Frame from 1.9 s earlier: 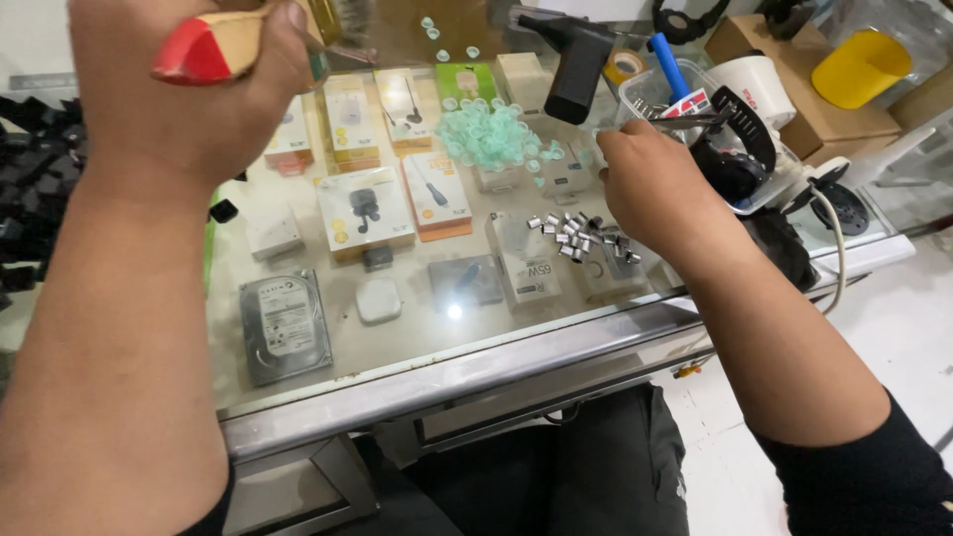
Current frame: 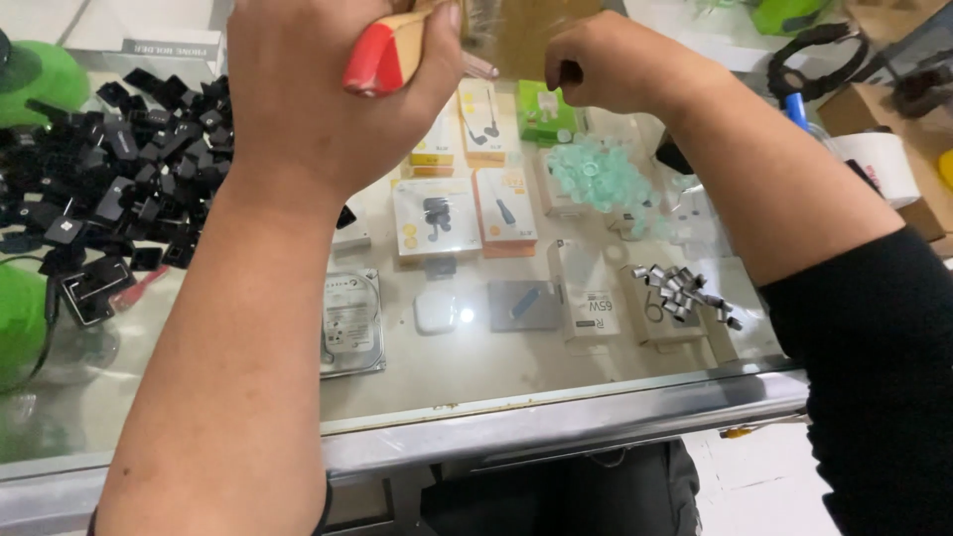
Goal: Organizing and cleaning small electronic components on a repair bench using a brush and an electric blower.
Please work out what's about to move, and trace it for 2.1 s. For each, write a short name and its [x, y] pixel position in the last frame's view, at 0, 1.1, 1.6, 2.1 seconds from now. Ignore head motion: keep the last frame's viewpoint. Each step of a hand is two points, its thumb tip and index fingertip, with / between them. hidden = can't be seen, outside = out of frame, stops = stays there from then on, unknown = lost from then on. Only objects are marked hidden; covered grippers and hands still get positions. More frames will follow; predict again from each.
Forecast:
right hand: [578, 84]/[559, 84] outside/[498, 9] [514, 157]/[498, 153] [651, 151]/[640, 150]

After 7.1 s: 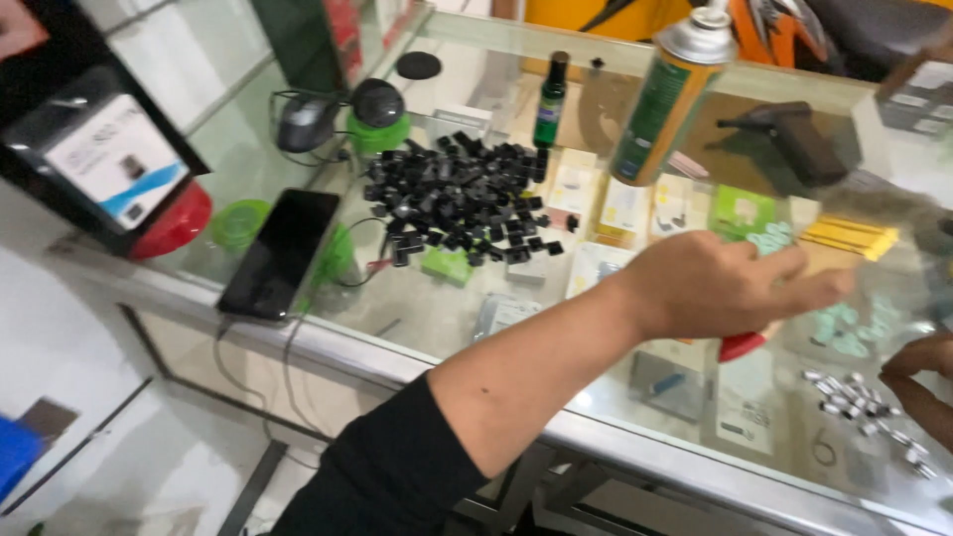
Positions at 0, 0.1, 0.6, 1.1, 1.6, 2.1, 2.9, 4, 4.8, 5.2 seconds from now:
wooden paintbrush with red tip: [797, 275] [806, 282] [756, 257] [743, 233] [761, 219] [752, 215] [746, 210] [727, 211] [731, 214] [724, 227]
pile of mint-green rubber domes: [819, 298] [819, 298] [819, 298] [819, 298] [819, 298] [867, 299] hidden [892, 269] hidden hidden
left hand: [802, 286]/[854, 285] [770, 279]/[840, 292] [778, 267]/[796, 232] [746, 247]/[759, 221] [762, 238]/[786, 212] [763, 230]/[785, 205] [756, 224]/[781, 198] [741, 222]/[760, 201] [742, 233]/[757, 209] [731, 243]/[750, 211]
right hand: [886, 374]/[889, 369] outside outside outside [901, 321]/[878, 290] [707, 255]/[724, 245] [769, 236]/[776, 229] [753, 293]/[739, 245] [782, 289]/[786, 240] [832, 266]/[824, 259]

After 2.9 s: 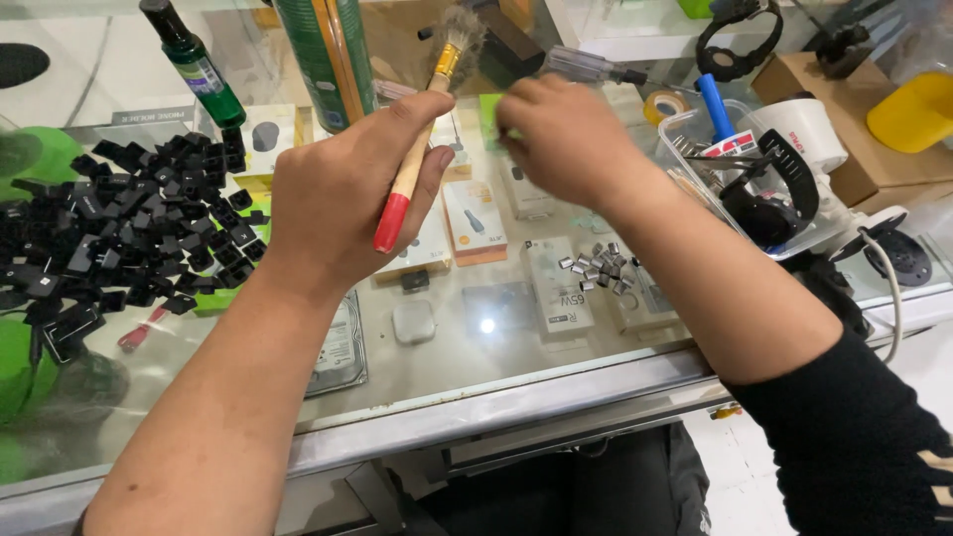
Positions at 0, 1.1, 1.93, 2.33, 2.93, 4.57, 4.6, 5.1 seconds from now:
wooden paintbrush with red tip: [421, 131] [413, 137] [422, 138] [431, 152] [433, 152] [398, 170] [401, 165] [425, 163]
pile of mint-green rubber domes: hidden [594, 134] hidden hidden hidden [636, 179] stops
left hand: [439, 142]/[445, 106] [432, 144]/[438, 114] [441, 155]/[444, 123] [445, 167]/[447, 125] [447, 172]/[451, 128] [432, 154]/[420, 169] [432, 154]/[420, 169] [452, 162]/[456, 137]
right hand: [502, 138]/[506, 129] [503, 202]/[480, 158] [526, 187]/[517, 136] [565, 145]/[558, 140] [545, 113]/[587, 127] [757, 373]/[756, 347] [758, 342]/[751, 312] [656, 258]/[634, 235]

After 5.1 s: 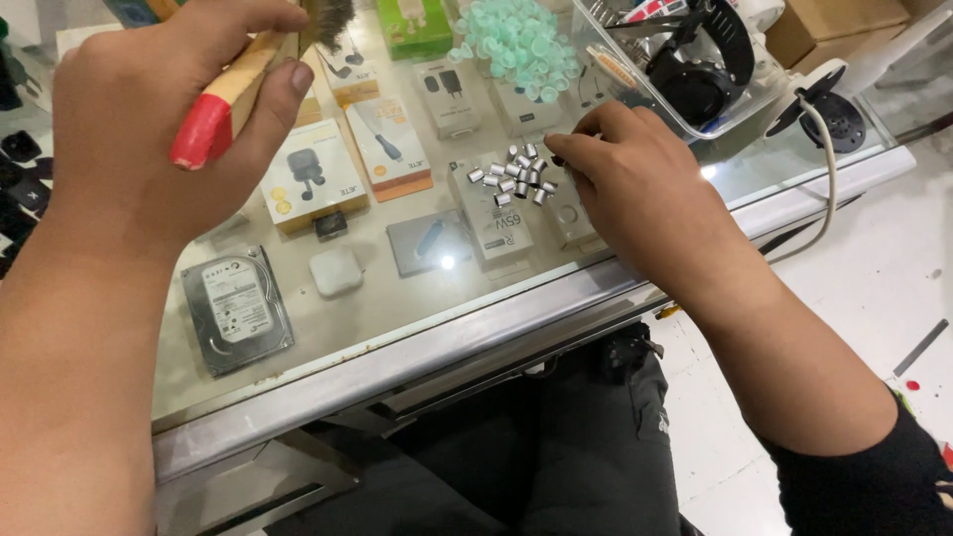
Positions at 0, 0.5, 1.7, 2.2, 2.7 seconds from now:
wooden paintbrush with red tip: [253, 67] [258, 64] hidden hidden [213, 116]
right hand: [575, 162]/[549, 138] [581, 91]/[552, 75] [867, 97]/[812, 131] [626, 150]/[619, 155] [638, 378]/[612, 369]

